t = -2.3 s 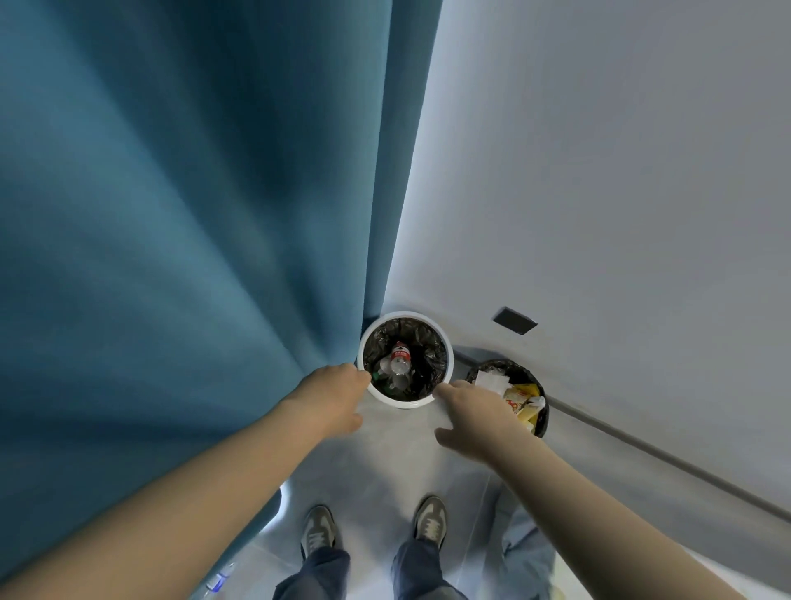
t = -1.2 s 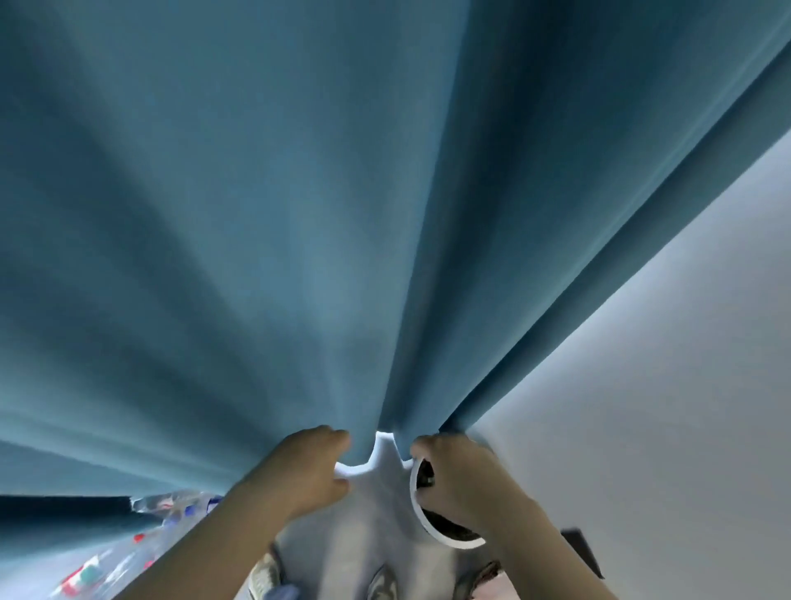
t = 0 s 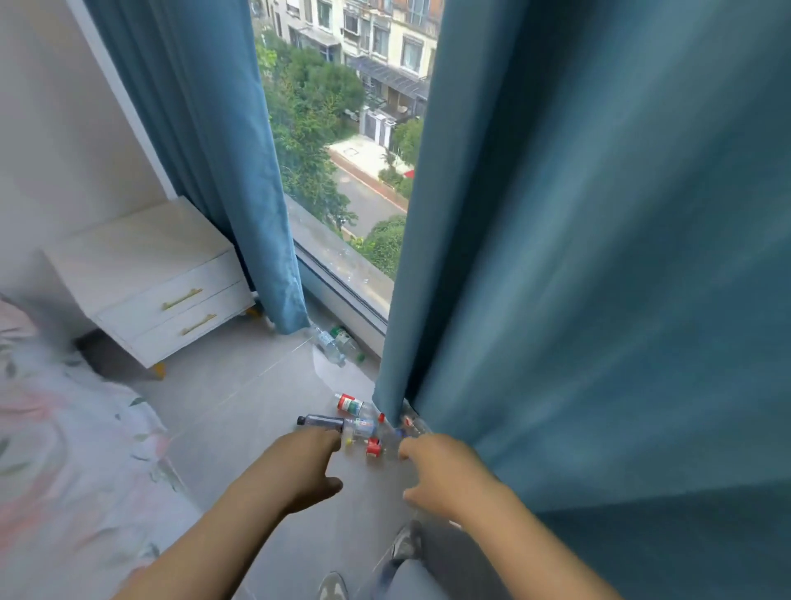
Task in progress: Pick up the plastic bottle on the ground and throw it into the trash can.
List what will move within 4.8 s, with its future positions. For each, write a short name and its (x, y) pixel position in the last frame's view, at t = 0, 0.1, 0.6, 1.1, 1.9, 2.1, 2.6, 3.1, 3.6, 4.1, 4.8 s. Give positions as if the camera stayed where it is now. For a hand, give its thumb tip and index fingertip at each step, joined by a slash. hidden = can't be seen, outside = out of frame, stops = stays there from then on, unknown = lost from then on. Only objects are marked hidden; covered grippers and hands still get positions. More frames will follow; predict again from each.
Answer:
clear bottle with pale blue cap and label: (326, 345) (326, 345) (326, 345) (326, 345) (326, 345) (326, 345) (326, 345) (326, 345) (320, 358) (304, 379) (286, 332)
clear bottle with green cap and label: (346, 343) (346, 343) (346, 343) (346, 343) (346, 343) (346, 343) (346, 343) (346, 343) (342, 343) (337, 353) (320, 324)
left hand: (340, 474)/(339, 446) (332, 460)/(332, 430) (302, 349)/(296, 335) (259, 300)/(258, 291) (253, 286)/(256, 284) (268, 296)/(269, 293) (298, 336)/(299, 329) (313, 351)/(320, 335) (315, 357)/(319, 346) (305, 375)/(297, 366) (284, 322)/(272, 314)
right hand: (415, 479)/(403, 459) (404, 457)/(393, 447) (371, 333)/(360, 328) (339, 302)/(333, 301) (324, 299)/(327, 297) (334, 311)/(335, 308) (340, 346)/(345, 340) (349, 357)/(354, 351) (354, 362)/(358, 361) (348, 363)/(352, 364) (324, 320)/(333, 322)

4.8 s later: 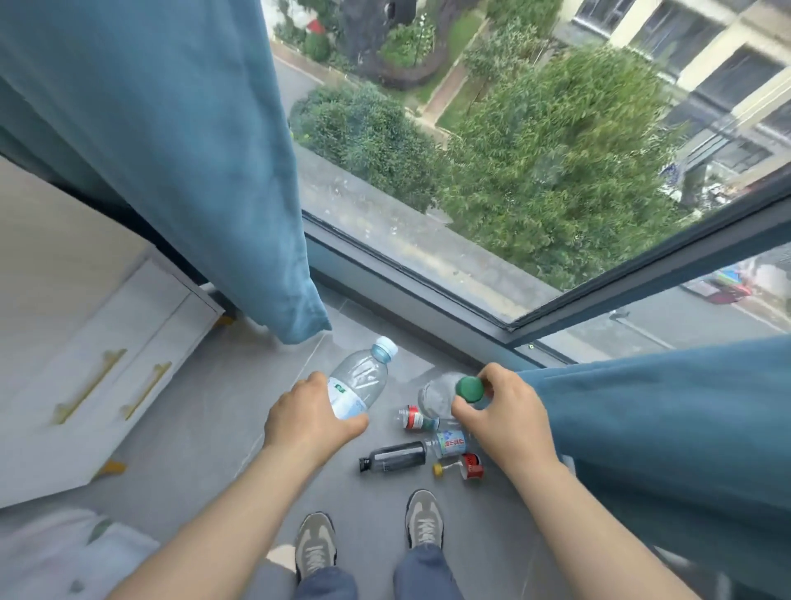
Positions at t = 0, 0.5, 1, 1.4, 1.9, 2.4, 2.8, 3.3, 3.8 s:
clear bottle with pale blue cap and label: (346, 396) (512, 463) hidden hidden hidden hidden hidden outside outside
clear bottle with green cap and label: (444, 396) outside hidden hidden hidden hidden hidden hidden outside
left hand: (365, 413)/(326, 394) outside/(481, 494) unknown
right hand: (460, 393)/(480, 394) outside unknown

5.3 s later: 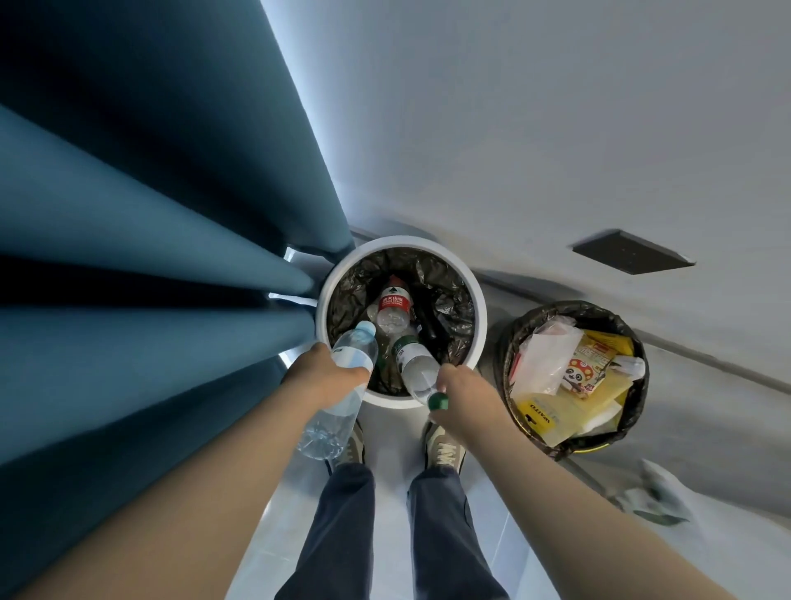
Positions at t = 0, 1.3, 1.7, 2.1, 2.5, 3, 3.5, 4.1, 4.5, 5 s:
clear bottle with pale blue cap and label: (342, 387) (418, 351) (418, 351) (418, 351) (418, 351) (418, 351) (418, 351) hidden hidden hidden
clear bottle with green cap and label: (419, 367) (410, 312) (410, 312) (410, 312) (410, 312) (410, 312) (410, 312) hidden hidden hidden
left hand: (367, 370)/(331, 358) (407, 353)/(396, 326) (391, 396)/(386, 364) (340, 548)/(322, 495) unknown
right hand: (438, 401)/(438, 382) (466, 380)/(460, 362) (482, 400)/(472, 374) (599, 537)/(551, 474) unknown

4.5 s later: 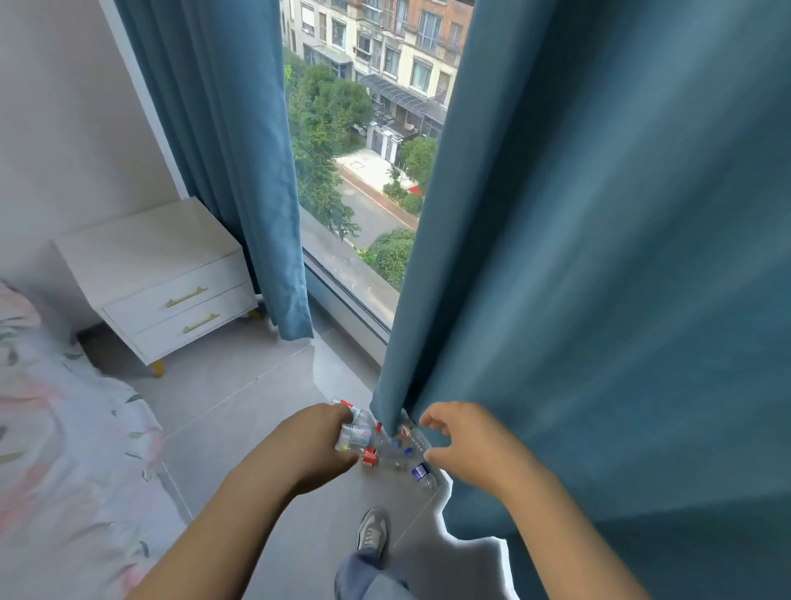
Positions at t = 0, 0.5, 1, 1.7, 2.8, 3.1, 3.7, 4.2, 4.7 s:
dark gray bottle with black cap: (323, 424) (323, 424) (323, 424) (323, 424) (317, 430) (315, 433) (310, 446) (310, 424) (308, 367)
clear bottle with blue cap and colorful label: (357, 437) (357, 437) (357, 437) (357, 437) (366, 437) (367, 443) (364, 446) (360, 426) (365, 374)
left hand: (358, 440)/(358, 415) (361, 360)/(359, 348) (315, 377)/(313, 372) (295, 400)/(293, 394) (323, 437)/(320, 414) (320, 438)/(320, 421) (315, 441)/(305, 432) (316, 414)/(302, 413) (316, 351)/(300, 354)
right hand: (433, 448)/(422, 427) (418, 365)/(408, 355) (384, 374)/(377, 369) (358, 397)/(359, 392) (363, 439)/(365, 428) (362, 443)/(365, 431) (353, 444)/(363, 432) (344, 418)/(362, 413) (345, 353)/(363, 355)

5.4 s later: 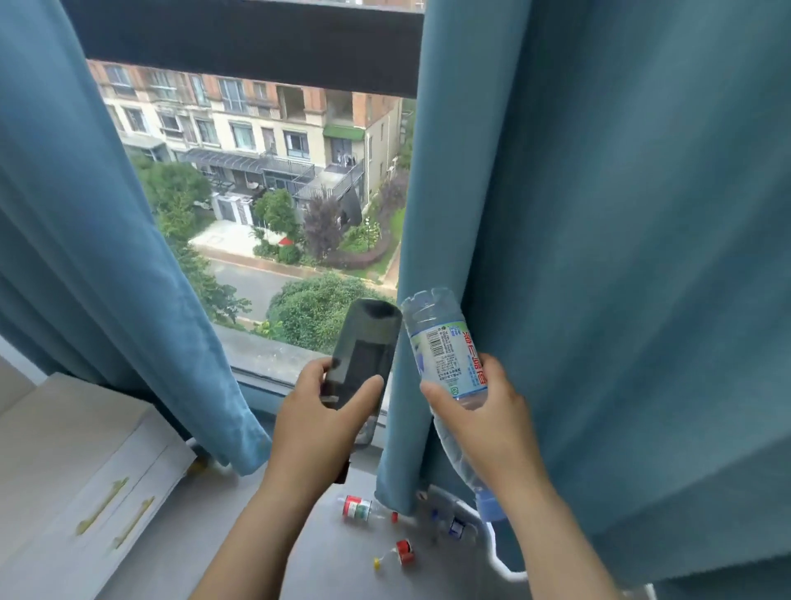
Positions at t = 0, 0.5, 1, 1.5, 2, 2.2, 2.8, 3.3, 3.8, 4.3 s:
dark gray bottle with black cap: (360, 371) (640, 329) outside outside outside outside outside outside outside outside
clear bottle with blue cap and colorful label: (455, 390) (785, 394) outside hidden outside outside outside outside outside outside
left hand: (379, 377)/(349, 357) (698, 350)/(660, 328) outside unknown
right hand: (427, 382)/(451, 360) (770, 371)/outside outside unknown

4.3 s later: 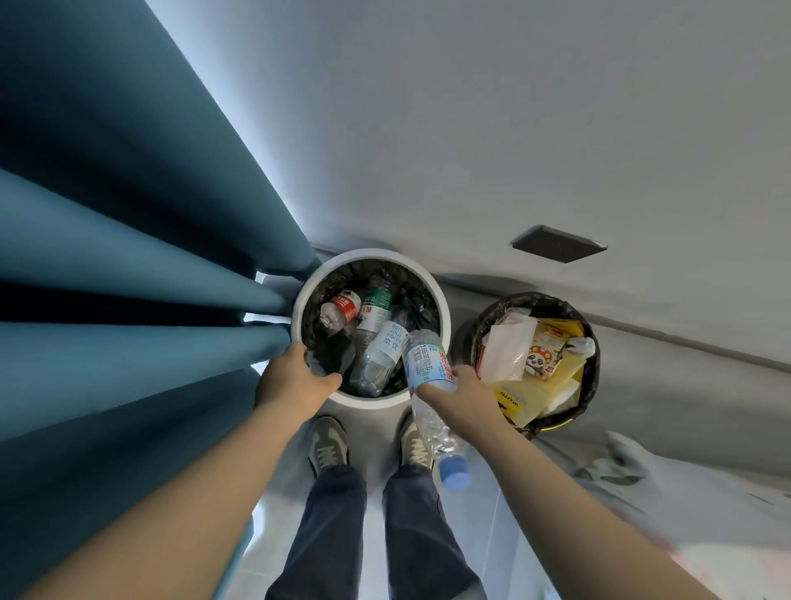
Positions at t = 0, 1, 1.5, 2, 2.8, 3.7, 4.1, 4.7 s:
dark gray bottle with black cap: (324, 359) (330, 344) (325, 341) (324, 340) hidden hidden hidden hidden
clear bottle with blue cap and colorful label: (434, 396) (424, 368) (361, 324) (365, 324) (365, 324) (365, 324) (365, 324) hidden
left hand: (341, 375)/(311, 358) (330, 363)/(317, 330) (329, 352)/(315, 317) (327, 348)/(313, 315) (303, 405)/(298, 369) unknown
right hand: (417, 387)/(443, 376) (410, 351)/(432, 343) (366, 332)/(384, 313) (357, 357)/(370, 326) (418, 393)/(412, 353) unknown

